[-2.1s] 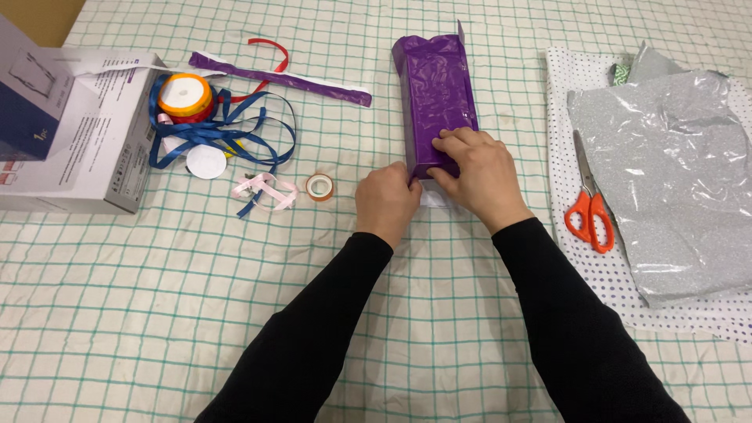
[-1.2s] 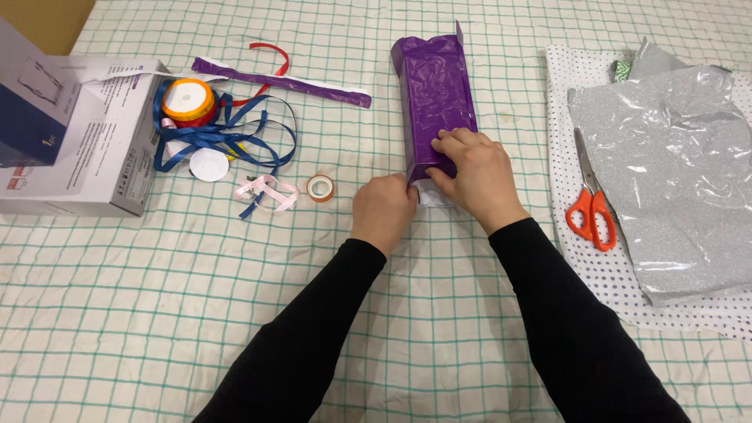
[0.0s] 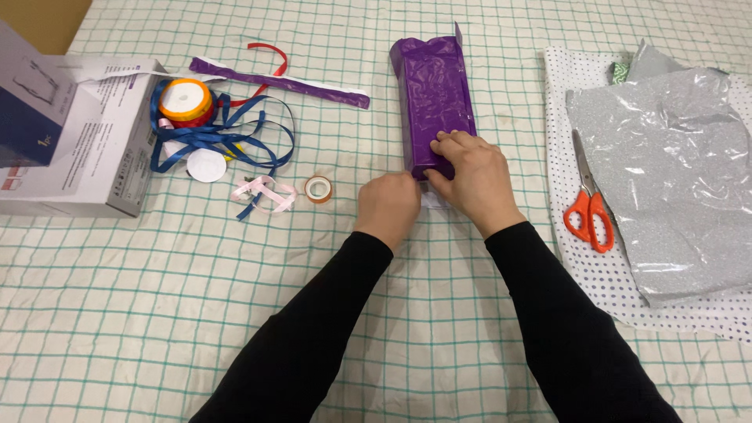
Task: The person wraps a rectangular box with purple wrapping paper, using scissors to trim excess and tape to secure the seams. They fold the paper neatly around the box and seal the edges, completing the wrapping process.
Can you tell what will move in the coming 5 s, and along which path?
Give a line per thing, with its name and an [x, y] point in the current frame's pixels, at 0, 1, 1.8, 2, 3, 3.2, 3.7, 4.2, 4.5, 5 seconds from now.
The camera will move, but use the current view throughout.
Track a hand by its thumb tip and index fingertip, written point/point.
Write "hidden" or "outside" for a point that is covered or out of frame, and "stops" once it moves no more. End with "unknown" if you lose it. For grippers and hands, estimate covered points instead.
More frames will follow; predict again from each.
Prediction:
box wrapped in purple paper: [436, 109] [435, 112] [437, 111] [437, 110] [436, 110] [435, 110] [437, 109] [439, 111] [432, 101] [402, 119]
left hand: [415, 183]/[406, 192] [418, 168]/[433, 153] [472, 169]/[465, 157] [471, 168]/[462, 158] [458, 163]/[463, 159] [457, 161]/[463, 157] [460, 167]/[463, 156] [447, 173]/[423, 125] [447, 174]/[412, 132] [464, 184]/[469, 179]
right hand: [430, 172]/[437, 145] [497, 151]/[494, 145] [484, 174]/[482, 168] [482, 175]/[483, 169] [490, 186]/[487, 172] [489, 184]/[500, 168] [468, 174]/[491, 151] [473, 172]/[483, 165] [486, 152]/[490, 143] [467, 186]/[458, 166]

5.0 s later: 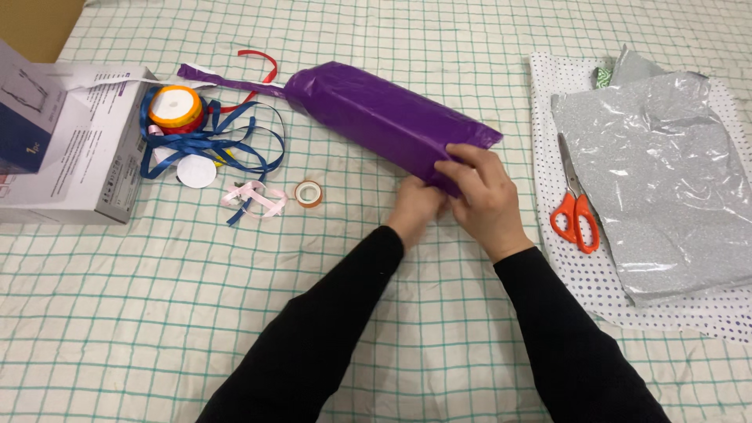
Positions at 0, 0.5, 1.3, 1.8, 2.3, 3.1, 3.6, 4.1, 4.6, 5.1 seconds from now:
box wrapped in purple paper: [388, 121] [371, 114] [402, 101] [402, 99] [404, 95] [400, 102] stops
left hand: [450, 183]/[456, 178] [393, 141]/[338, 124] [407, 157]/[401, 145] [408, 159]/[403, 144] [413, 164]/[401, 153] [419, 166]/[400, 152] [430, 166]/[405, 150] [426, 165]/[407, 150] stops
right hand: [451, 185]/[441, 164] [426, 202]/[409, 184] [423, 157]/[425, 145] [422, 160]/[424, 142] [420, 162]/[426, 142] [438, 178]/[443, 156] [446, 182]/[454, 161] [431, 156]/[449, 167] [439, 166]/[449, 165] [452, 182]/[461, 184]

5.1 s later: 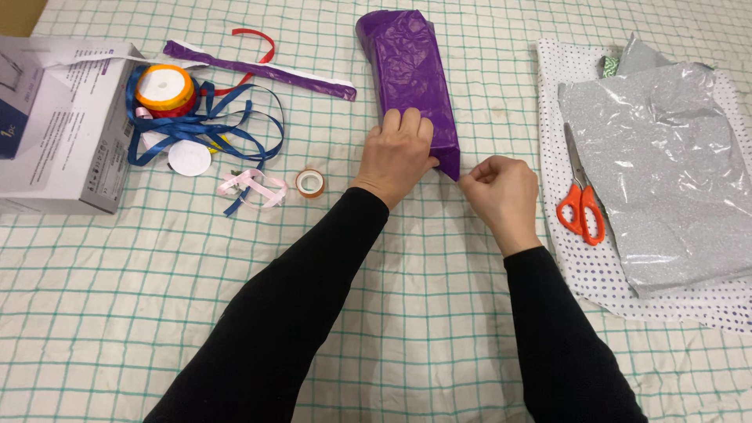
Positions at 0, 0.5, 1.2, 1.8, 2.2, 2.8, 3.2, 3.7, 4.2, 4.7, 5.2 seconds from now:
left hand: [432, 162]/[419, 139] [432, 161]/[418, 140] [431, 161]/[419, 139] [431, 161]/[417, 141] [422, 167]/[415, 141] [407, 172]/[378, 163] [397, 161]/[385, 174] [397, 163]/[387, 177] [403, 169]/[390, 176] [411, 185]/[393, 194] [401, 158]/[384, 151]
right hand: [461, 177]/[470, 179] [450, 170]/[460, 179] [445, 172]/[458, 167] [459, 180]/[464, 186] [418, 148]/[419, 132] [403, 156]/[420, 140] [402, 155]/[420, 143] [405, 155]/[422, 146] [401, 155]/[421, 143] [409, 166]/[419, 138] [418, 161]/[420, 138]

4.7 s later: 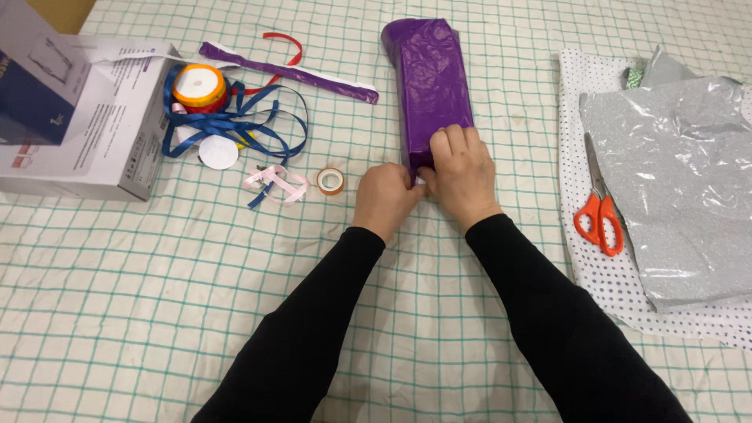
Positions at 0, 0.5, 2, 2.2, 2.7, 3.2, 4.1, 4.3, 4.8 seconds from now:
left hand: [425, 188]/[407, 195] [417, 161]/[400, 153] [419, 160]/[383, 112] [423, 159]/[392, 127] [418, 167]/[415, 164] [430, 165]/[425, 158] [443, 157]/[439, 129] [443, 161]/[423, 105] [430, 168]/[426, 116]
right hand: [425, 169]/[435, 142] [433, 164]/[436, 141] [409, 184]/[436, 169] [419, 181]/[437, 168] [429, 176]/[440, 167] [441, 186]/[458, 111] [439, 163]/[446, 125] [442, 159]/[446, 125] [444, 155]/[446, 127]

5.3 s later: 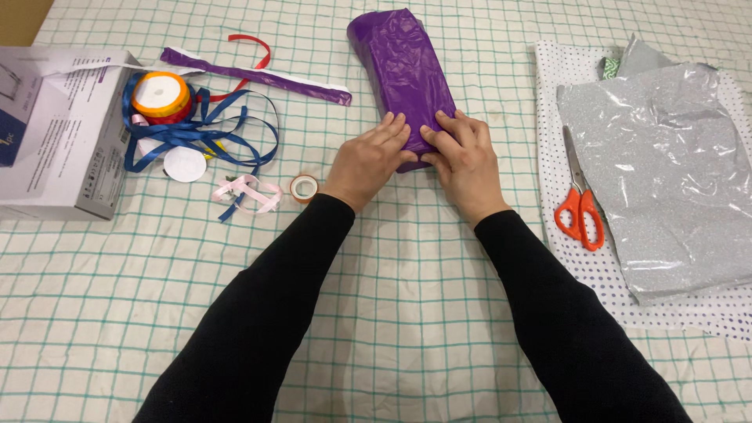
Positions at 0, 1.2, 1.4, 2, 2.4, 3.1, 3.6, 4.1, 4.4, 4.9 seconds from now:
left hand: [414, 158]/[405, 127] [418, 161]/[419, 143] [419, 160]/[419, 140] [419, 155]/[417, 136] [419, 154]/[419, 133] [422, 153]/[419, 137] [425, 149]/[419, 135] stops
right hand: [425, 157]/[424, 129] [488, 155]/[488, 144] [476, 163]/[474, 153] [456, 160]/[453, 154] [445, 152]/[446, 148] [432, 155]/[455, 131] [428, 161]/[453, 135] [433, 153]/[457, 131] [435, 157]/[459, 124] [446, 126]/[449, 135]

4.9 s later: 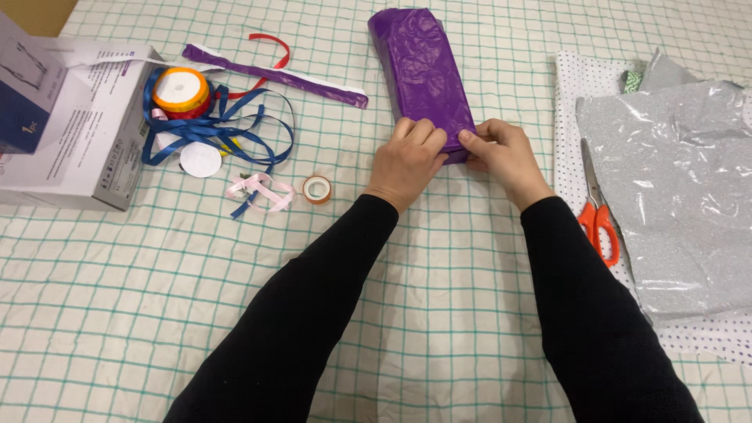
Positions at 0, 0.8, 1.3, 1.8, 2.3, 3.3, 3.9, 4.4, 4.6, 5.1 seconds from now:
box wrapped in purple paper: [424, 85] [432, 73] [464, 88] [478, 118] [479, 120] [471, 142] [472, 141] [473, 136] [473, 134] [469, 141]
left hand: [445, 156]/[440, 142] [437, 160]/[440, 162] [436, 200]/[436, 199] [455, 206]/[411, 128] [473, 174]/[418, 82] [487, 135]/[471, 95] [509, 130]/[484, 90] [505, 150]/[486, 90] [500, 150]/[485, 82] [503, 130]/[492, 83]
right hand: [462, 132]/[465, 141] [471, 140]/[476, 140] [471, 183]/[480, 135] [459, 198]/[466, 159] [483, 169]/[524, 89] [493, 134]/[517, 102] [497, 121]/[509, 104] [506, 149]/[505, 105] [517, 153]/[504, 101] [519, 77]/[530, 55]

